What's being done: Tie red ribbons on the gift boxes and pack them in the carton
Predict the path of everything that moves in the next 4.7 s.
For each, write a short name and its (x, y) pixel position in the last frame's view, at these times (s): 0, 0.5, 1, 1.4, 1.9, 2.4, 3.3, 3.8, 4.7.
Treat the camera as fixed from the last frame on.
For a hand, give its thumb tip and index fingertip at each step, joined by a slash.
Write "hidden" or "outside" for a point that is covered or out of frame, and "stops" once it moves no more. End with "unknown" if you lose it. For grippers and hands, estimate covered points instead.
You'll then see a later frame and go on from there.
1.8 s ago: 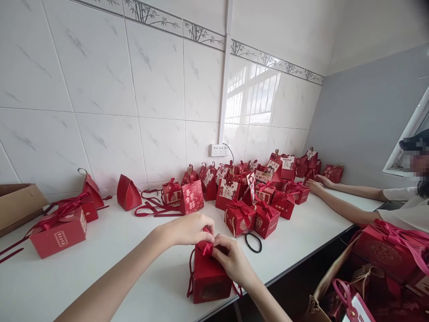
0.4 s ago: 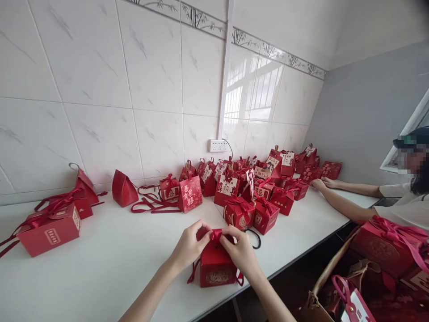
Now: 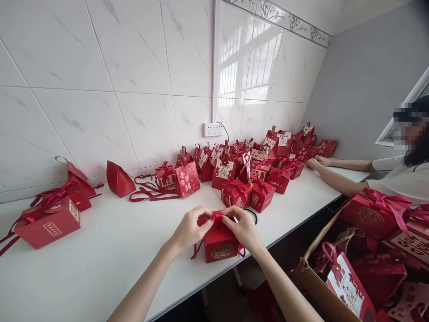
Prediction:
left hand: (212, 219)/(213, 220) (220, 215)/(215, 225) (219, 214)/(219, 226) (219, 214)/(218, 227) (219, 213)/(218, 227) (217, 213)/(218, 223) (210, 225)/(210, 230) (209, 227)/(212, 229) (212, 226)/(209, 231)
right hand: (220, 215)/(220, 215) (223, 212)/(222, 215) (224, 213)/(221, 216) (228, 217)/(225, 217) (223, 219)/(219, 222) (227, 219)/(224, 221) (239, 218)/(235, 220) (214, 219)/(212, 222) (221, 208)/(224, 208)

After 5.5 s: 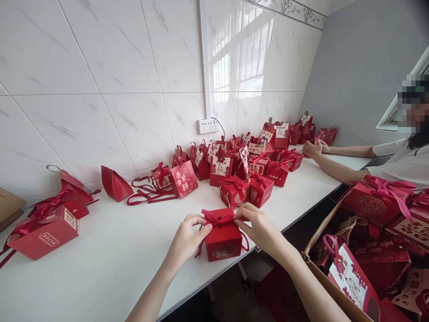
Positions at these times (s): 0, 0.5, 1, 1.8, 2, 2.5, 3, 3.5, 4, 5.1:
left hand: (210, 224)/(208, 226) (206, 224)/(207, 229) (211, 224)/(208, 225) (210, 220)/(204, 228) (208, 222)/(202, 230) (205, 223)/(197, 233) (207, 225)/(197, 233) (207, 224)/(196, 233) (209, 223)/(199, 232) (218, 218)/(209, 207)
right hand: (237, 218)/(234, 222) (241, 220)/(238, 223) (239, 213)/(250, 229) (234, 214)/(243, 226) (235, 214)/(241, 228) (237, 214)/(245, 229) (237, 215)/(245, 229) (237, 214)/(244, 229) (238, 215)/(243, 230) (213, 212)/(217, 217)

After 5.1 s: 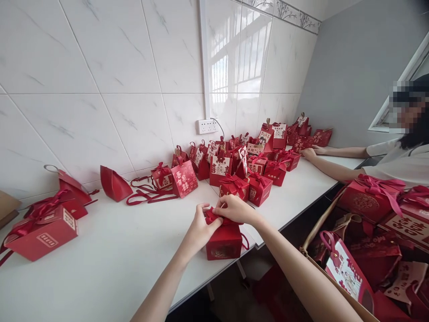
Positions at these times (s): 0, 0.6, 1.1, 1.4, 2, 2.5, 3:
left hand: (220, 216)/(210, 206) (221, 217)/(211, 207) (222, 217)/(212, 209) (222, 218)/(211, 205) (206, 210)/(200, 208) (211, 221)/(203, 232) (210, 224)/(204, 236)
right hand: (214, 210)/(218, 215) (235, 202)/(239, 213) (231, 194)/(234, 201) (224, 200)/(228, 204) (232, 217)/(235, 224) (236, 219)/(239, 224) (242, 217)/(242, 223)

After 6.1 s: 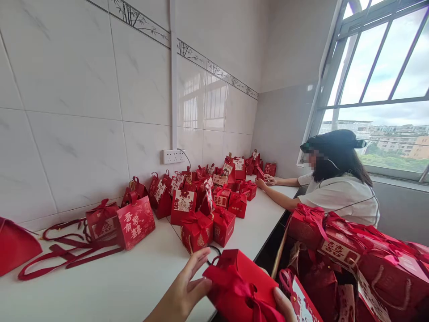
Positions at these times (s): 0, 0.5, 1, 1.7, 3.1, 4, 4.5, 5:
red gift box with round gold emblem and ribbon bow: (243, 291) (250, 270) (259, 264) (267, 268) (293, 279) outside outside outside
left hand: (209, 276)/(212, 250) (231, 252)/(216, 228) (237, 261)/(234, 265) (240, 277)/(234, 276) (266, 291)/(262, 306) unknown

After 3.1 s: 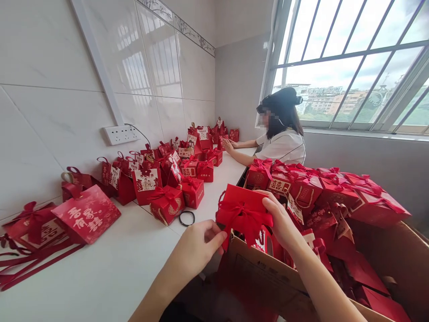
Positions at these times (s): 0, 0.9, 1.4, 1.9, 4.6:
red gift box with round gold emblem and ribbon bow: (244, 215) (354, 192) (385, 194) (401, 248) hidden
right hand: (262, 197)/(253, 194) (377, 185)/(381, 182) outside/(412, 193) (428, 238)/(428, 257) unknown

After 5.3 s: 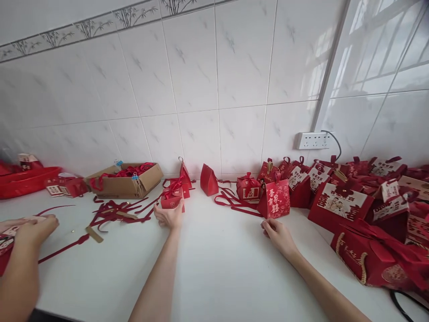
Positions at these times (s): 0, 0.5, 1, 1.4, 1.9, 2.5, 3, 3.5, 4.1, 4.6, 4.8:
red tapered gift box with rectangular label and ribbon bow: (172, 199) (197, 197) (268, 208) (279, 244) (273, 224) (258, 220) (259, 221) (259, 217) (264, 222) (259, 216) (260, 215)
left hand: (181, 200)/(155, 202) (206, 204)/(183, 196) (260, 231)/(248, 207) (252, 213)/(256, 211) (256, 213)/(259, 212) (249, 216)/(239, 199) (246, 210)/(240, 200) (251, 213)/(242, 198) (259, 224)/(254, 223) (254, 218)/(244, 217) (254, 220)/(249, 228)
right hand: (263, 222)/(263, 229) (262, 220)/(262, 227) (285, 205)/(276, 201) (284, 221)/(273, 225) (295, 204)/(280, 201) (277, 221)/(269, 206) (272, 227)/(276, 219) (272, 223)/(270, 222) (275, 213)/(277, 224) (272, 216)/(269, 218) (273, 215)/(271, 220)

